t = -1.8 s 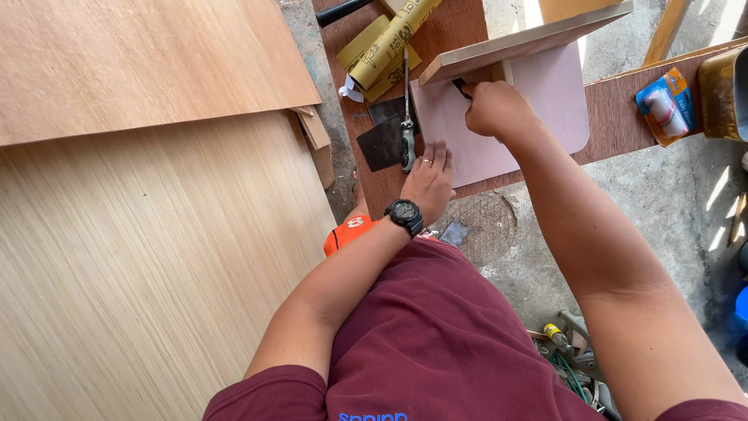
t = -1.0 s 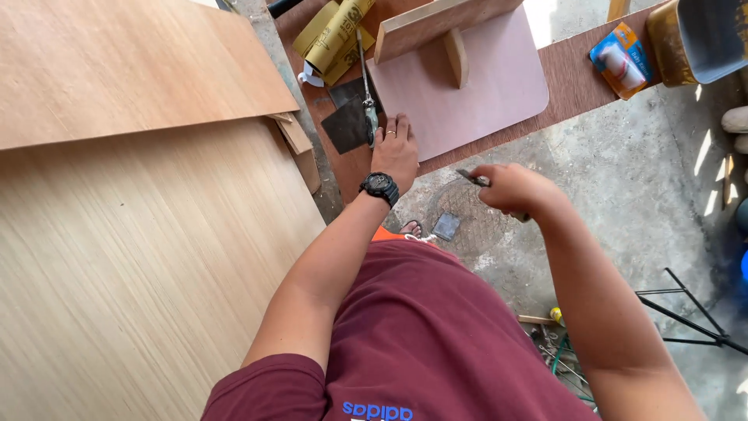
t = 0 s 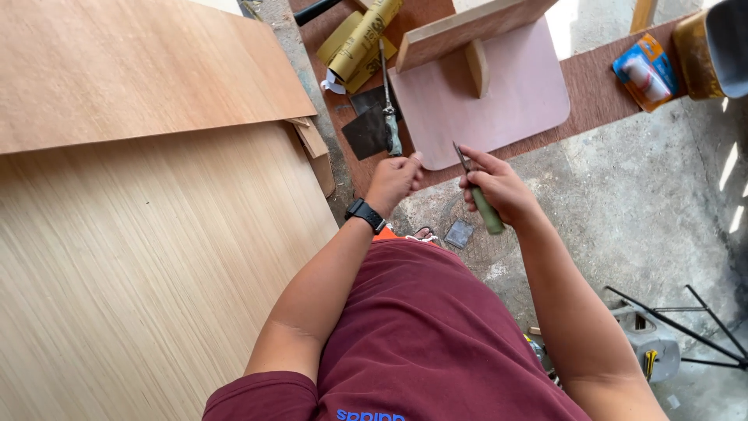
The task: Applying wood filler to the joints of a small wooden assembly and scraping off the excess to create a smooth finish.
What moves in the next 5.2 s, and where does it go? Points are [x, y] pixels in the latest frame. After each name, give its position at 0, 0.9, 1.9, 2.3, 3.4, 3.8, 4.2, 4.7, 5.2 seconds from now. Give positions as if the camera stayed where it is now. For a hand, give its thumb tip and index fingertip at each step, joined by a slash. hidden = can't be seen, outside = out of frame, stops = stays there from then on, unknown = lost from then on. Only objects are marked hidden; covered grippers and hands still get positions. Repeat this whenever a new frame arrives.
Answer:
green-handled putty knife: [477, 189] [406, 106] [426, 155] [493, 213] [431, 137] [402, 97] [424, 141] [451, 197] [481, 195]
left hand: [424, 155]/[424, 175] [433, 42]/[433, 37] [434, 38]/[432, 29] [431, 32]/[420, 11] [398, 158]/[397, 173] [368, 88]/[371, 82] [419, 29]/[422, 34] [423, 24]/[424, 30] [432, 127]/[439, 140]
right hand: [467, 176]/[458, 149] [400, 92]/[392, 82] [435, 166]/[422, 156] [486, 204]/[467, 183] [425, 131]/[414, 113] [401, 102]/[393, 84] [405, 100]/[405, 105] [463, 202]/[444, 186] [478, 187]/[462, 164]

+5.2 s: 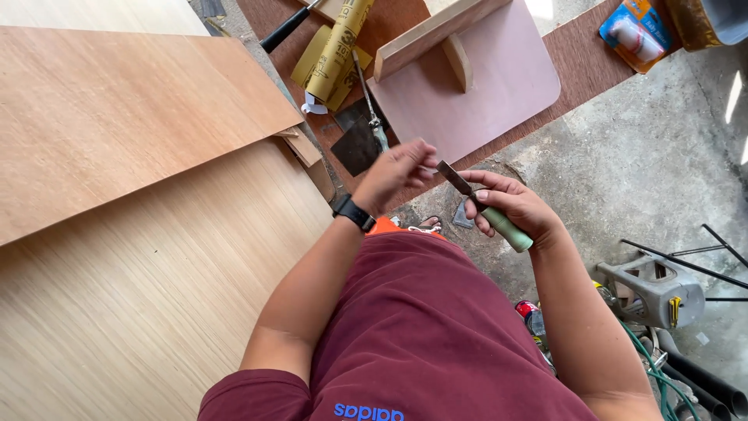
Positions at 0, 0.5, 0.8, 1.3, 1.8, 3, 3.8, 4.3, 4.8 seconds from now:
green-handled putty knife: [483, 206] [461, 163] [427, 99] [465, 165] [443, 110] [452, 107] [507, 196] [504, 199] [508, 203]
left hand: [423, 143]/[432, 151] [407, 154]/[409, 169] [395, 160]/[396, 154] [405, 138]/[393, 103] [404, 138]/[393, 102] [412, 139]/[394, 100] [415, 143]/[390, 98] [439, 133]/[444, 122] [478, 147]/[483, 152]
right hand: [478, 198]/[459, 177] [455, 152]/[443, 130] [426, 101]/[414, 90] [465, 172]/[458, 169] [441, 103]/[425, 91] [443, 98]/[429, 83] [490, 194]/[484, 191] [499, 186]/[483, 168] [507, 188]/[493, 169]

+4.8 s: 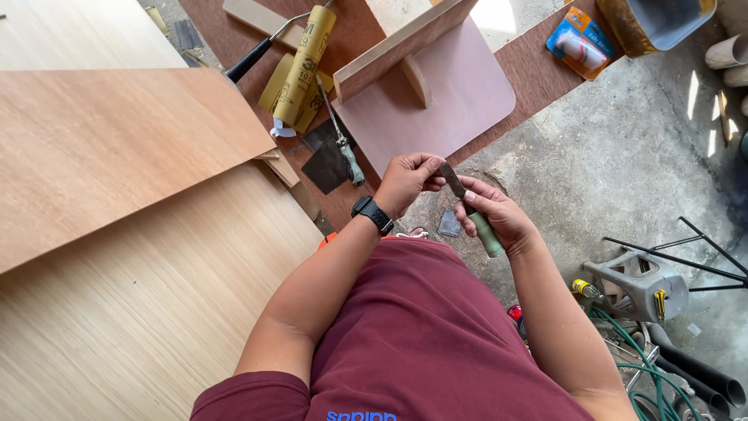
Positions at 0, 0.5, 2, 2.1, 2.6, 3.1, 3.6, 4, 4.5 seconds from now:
green-handled putty knife: [471, 209] [486, 158] [460, 104] [475, 128] [529, 173] [525, 137] [466, 61] [530, 154] [533, 148]
left hand: [440, 159]/[445, 162] [429, 152]/[417, 123] [441, 150]/[404, 100] [442, 148]/[405, 100] [452, 123]/[447, 115] [465, 125]/[466, 133] [450, 151]/[436, 112] [455, 154]/[433, 113] [486, 102]/[490, 105]
right hand: [468, 196]/[455, 178] [478, 151]/[476, 126] [459, 102]/[442, 99] [471, 130]/[456, 122] [522, 163]/[502, 149] [516, 127]/[497, 111] [475, 61]/[444, 49] [527, 160]/[521, 163] [528, 141]/[510, 127]

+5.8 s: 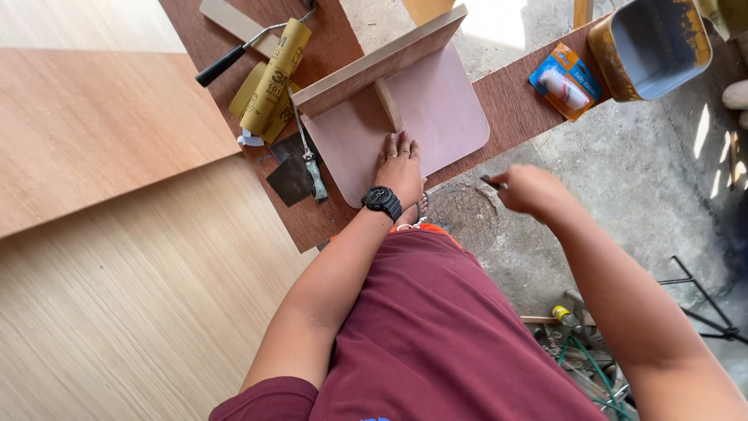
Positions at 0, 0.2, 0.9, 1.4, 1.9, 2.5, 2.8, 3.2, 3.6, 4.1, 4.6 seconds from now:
green-handled putty knife: [507, 192] [515, 209] [493, 188] [508, 141] [467, 75] [513, 153] [474, 80] [494, 122] [502, 146] [457, 78] [448, 71]
left hand: [424, 182]/[413, 145] [430, 171]/[425, 150] [441, 128]/[439, 146] [436, 156]/[422, 176] [420, 184]/[413, 146] [417, 189]/[409, 153] [415, 193]/[412, 150] [418, 190]/[411, 150] [415, 193]/[409, 153] [421, 201]/[413, 150] [418, 191]/[411, 151]
right hand: [500, 186]/[492, 180] [506, 203]/[495, 184] [487, 177]/[473, 156] [498, 125]/[485, 101] [455, 70]/[445, 57] [503, 151]/[493, 131] [470, 75]/[454, 61] [486, 117]/[473, 111] [492, 139]/[481, 123] [458, 76]/[437, 59] [460, 76]/[450, 77]

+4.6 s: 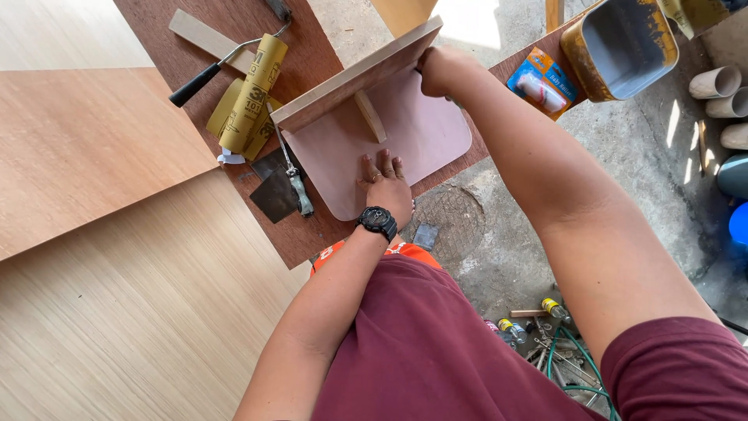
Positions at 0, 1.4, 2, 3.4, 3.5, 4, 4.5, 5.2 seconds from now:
green-handled putty knife: [430, 80] [483, 221] [459, 175] [446, 121] [430, 113] [413, 99] [497, 219] [404, 106]
left hand: [406, 199]/[397, 159] [452, 168]/[447, 151] [336, 175]/[346, 189] [378, 195]/[359, 156] [380, 195]/[357, 155] [378, 195]/[359, 154] [403, 184]/[387, 165] [408, 223]/[407, 193]
right hand: [443, 84]/[432, 86] [476, 205]/[459, 186] [457, 159]/[441, 137] [442, 116]/[429, 93] [423, 110]/[411, 89] [407, 105]/[396, 89] [486, 212]/[472, 195] [397, 108]/[383, 91]

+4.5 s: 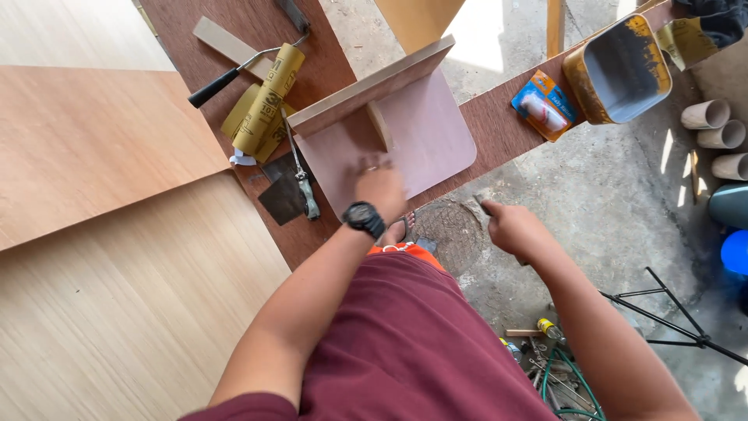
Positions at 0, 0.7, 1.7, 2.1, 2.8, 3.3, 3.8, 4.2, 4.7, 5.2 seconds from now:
green-handled putty knife: [500, 228] [415, 117] [449, 165] [409, 124] [448, 199] [467, 213] [439, 159] [400, 126] [405, 143] [468, 244]
left hand: [410, 191]/[395, 172] [413, 229]/[413, 201] [418, 217]/[428, 183] [391, 215]/[391, 195] [383, 206]/[378, 177] [437, 156]/[438, 155] [387, 194]/[380, 214] [370, 210]/[357, 175] [372, 210]/[362, 178] [408, 216]/[410, 184]
right hand: [490, 220]/[476, 204] [409, 118]/[396, 101] [445, 166]/[436, 145] [402, 123]/[392, 102] [445, 204]/[434, 190] [467, 204]/[453, 181] [434, 152]/[421, 130] [395, 124]/[385, 104] [402, 143]/[393, 121] [461, 235]/[450, 215]

